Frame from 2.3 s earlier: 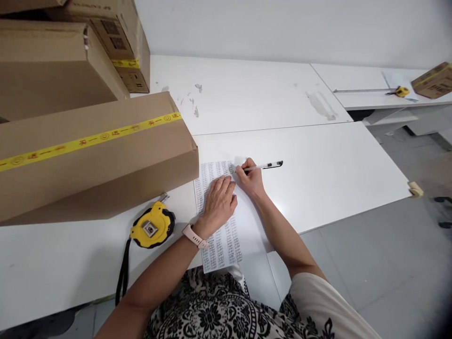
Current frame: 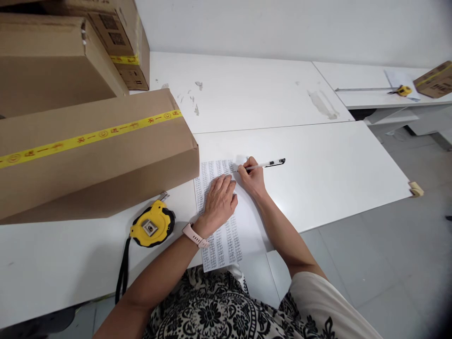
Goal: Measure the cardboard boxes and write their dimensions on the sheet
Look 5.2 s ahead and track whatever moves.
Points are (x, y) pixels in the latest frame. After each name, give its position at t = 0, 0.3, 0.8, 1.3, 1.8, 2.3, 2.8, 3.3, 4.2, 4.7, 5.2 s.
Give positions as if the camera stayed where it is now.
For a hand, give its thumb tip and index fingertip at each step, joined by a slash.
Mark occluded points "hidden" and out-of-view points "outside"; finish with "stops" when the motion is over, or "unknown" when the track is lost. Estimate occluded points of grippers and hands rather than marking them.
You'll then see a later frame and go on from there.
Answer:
yellow and black tape measure: (152, 225) (152, 225) (152, 225) (155, 222) hidden outside hidden hidden outside outside outside
plain cardboard box with yellow tape stripe: (95, 156) (95, 156) (95, 156) (95, 156) (95, 156) (121, 196) (130, 302) stops
right hand: (238, 166)/(246, 171) (241, 162)/(247, 168) (241, 167)/(228, 159) (236, 164)/(229, 157) (213, 152)/(207, 134) (204, 203)/(207, 174) (206, 328)/(192, 293) unknown

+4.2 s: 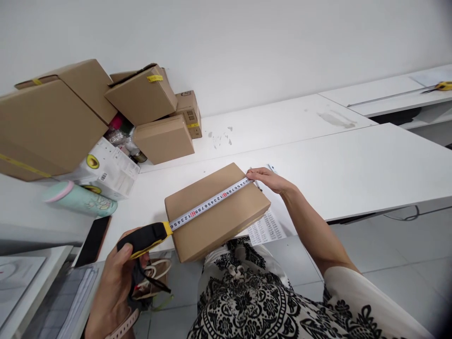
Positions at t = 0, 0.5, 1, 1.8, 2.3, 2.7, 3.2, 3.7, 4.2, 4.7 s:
yellow and black tape measure: (143, 239) (140, 242) (136, 248) (137, 249) (135, 249) (112, 260) (119, 251) (155, 259) (156, 261) (154, 265)
plain cardboard box with yellow tape stripe: (215, 210) (215, 210) (215, 210) (215, 210) (215, 210) (213, 209) (197, 187) stops
left hand: (131, 243)/(144, 234) (127, 246)/(141, 237) (119, 255)/(135, 243) (122, 255)/(137, 241) (124, 256)/(136, 242) (85, 268)/(98, 253) (100, 259)/(113, 243) (141, 262)/(157, 252) (146, 266)/(158, 253) (135, 270)/(155, 255)
right hand: (247, 175)/(255, 183) (241, 177)/(233, 174) (239, 179)/(232, 179) (239, 180)/(233, 179) (239, 178)/(233, 177) (242, 219)/(240, 172) (202, 208)/(198, 196) (216, 150)/(209, 149) (203, 156)/(201, 158) (202, 159)/(209, 161)

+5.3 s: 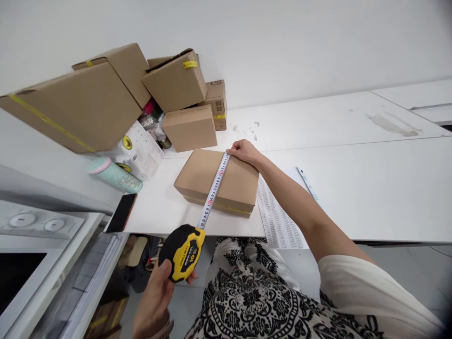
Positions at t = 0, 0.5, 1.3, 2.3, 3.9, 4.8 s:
yellow and black tape measure: (182, 251) (158, 210) (151, 193) (227, 255) (240, 262) (234, 262)
plain cardboard box with yellow tape stripe: (218, 182) (218, 182) (221, 174) (210, 158) stops
left hand: (167, 255)/(181, 242) (142, 214)/(153, 199) (131, 196)/(147, 177) (223, 267)/(232, 228) (247, 288)/(236, 225) (243, 308)/(219, 212)
right hand: (226, 151)/(232, 154) (270, 183)/(266, 179) (256, 162)/(263, 148) (231, 141)/(230, 144) (230, 145)/(231, 147) (254, 145)/(258, 151)

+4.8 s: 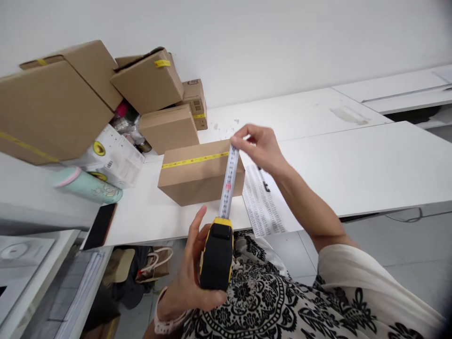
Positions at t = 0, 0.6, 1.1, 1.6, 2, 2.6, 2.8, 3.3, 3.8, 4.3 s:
black and white pen: (263, 180) (263, 177) (290, 158) (288, 164) (288, 160) stops
yellow and black tape measure: (218, 254) (237, 221) (218, 197) (215, 194) stops
left hand: (228, 296)/(202, 210) (240, 232)/(236, 204) (223, 205)/(219, 187) (265, 188)/(266, 181) (273, 185)/(271, 176) (269, 182)/(270, 177) stops
right hand: (228, 141)/(234, 147) (259, 174)/(261, 170) (281, 150)/(282, 154) (269, 161)/(270, 165) (268, 163)/(274, 167) (268, 164)/(273, 168) stops

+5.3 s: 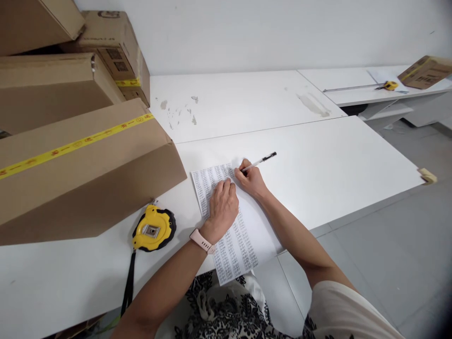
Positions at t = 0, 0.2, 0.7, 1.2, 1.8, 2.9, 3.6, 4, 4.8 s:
black and white pen: (256, 164) (257, 163) (256, 163) (255, 164) (255, 163) (254, 163) (241, 186) (223, 210) (223, 210)
plain cardboard box with yellow tape stripe: (89, 171) (89, 171) (89, 171) (89, 171) (89, 171) (89, 171) (89, 171) (89, 171) (85, 187)
left hand: (232, 193)/(235, 184) (232, 193)/(236, 184) (232, 193)/(236, 184) (233, 193)/(235, 184) (232, 193)/(234, 184) (233, 192)/(236, 185) (233, 193)/(237, 187) (176, 234)/(153, 219) unknown
right hand: (234, 171)/(241, 174) (235, 171)/(242, 173) (235, 171)/(242, 174) (235, 170)/(242, 174) (236, 170)/(243, 173) (238, 170)/(244, 173) (240, 165)/(234, 162) (239, 171)/(228, 158) (138, 162)/(136, 142)

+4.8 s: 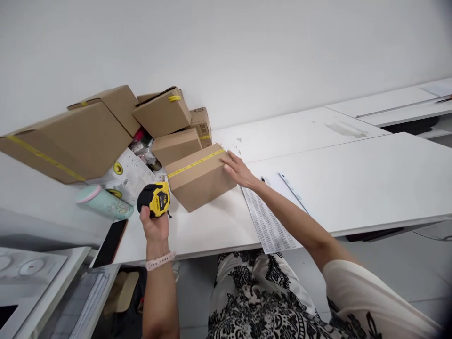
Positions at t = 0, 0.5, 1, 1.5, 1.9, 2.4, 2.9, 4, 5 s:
yellow and black tape measure: (154, 200) (144, 240) (204, 252) (148, 262) (139, 264) (133, 264) (134, 262) (141, 278) hidden
plain cardboard box with yellow tape stripe: (201, 177) (220, 215) (220, 215) (220, 215) (220, 215) (220, 215) (220, 215) (211, 200) (209, 200)
left hand: (148, 205)/(155, 198) (142, 257)/(139, 215) (201, 274)/(204, 217) (143, 268)/(150, 236) (134, 266)/(144, 238) (120, 271)/(138, 238) (122, 268)/(140, 238) (131, 280)/(140, 255) unknown
right hand: (225, 165)/(220, 159) (269, 194)/(263, 189) (225, 215)/(233, 226) (254, 172)/(259, 182) (244, 181)/(247, 183) (239, 185)/(233, 183) (238, 186)/(233, 183) (212, 198)/(211, 197) (223, 169)/(218, 171)

